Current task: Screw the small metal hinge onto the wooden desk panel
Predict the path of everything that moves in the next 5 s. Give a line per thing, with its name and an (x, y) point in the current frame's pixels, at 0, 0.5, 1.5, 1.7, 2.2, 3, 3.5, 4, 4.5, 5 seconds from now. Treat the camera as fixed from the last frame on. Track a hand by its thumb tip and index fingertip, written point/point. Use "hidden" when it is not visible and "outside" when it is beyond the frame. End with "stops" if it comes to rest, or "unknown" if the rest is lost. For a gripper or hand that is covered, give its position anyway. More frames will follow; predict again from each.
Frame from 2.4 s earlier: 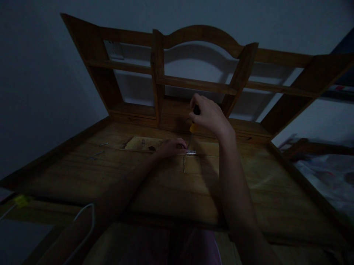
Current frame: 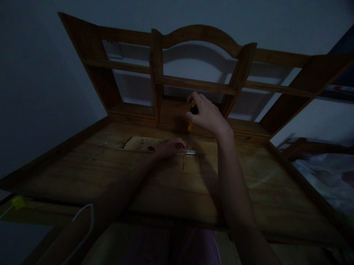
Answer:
yellow and black screwdriver: (191, 125) (191, 125) (191, 125) (192, 125) (192, 126) (191, 125) (190, 125) (191, 125) (191, 124) (194, 118)
right hand: (190, 113)/(187, 104) (189, 114)/(187, 104) (189, 114)/(188, 104) (190, 114)/(188, 106) (192, 115)/(190, 106) (189, 111)/(187, 103) (189, 112)/(186, 105) (189, 114)/(186, 104) (189, 112)/(185, 101) (194, 105)/(191, 93)

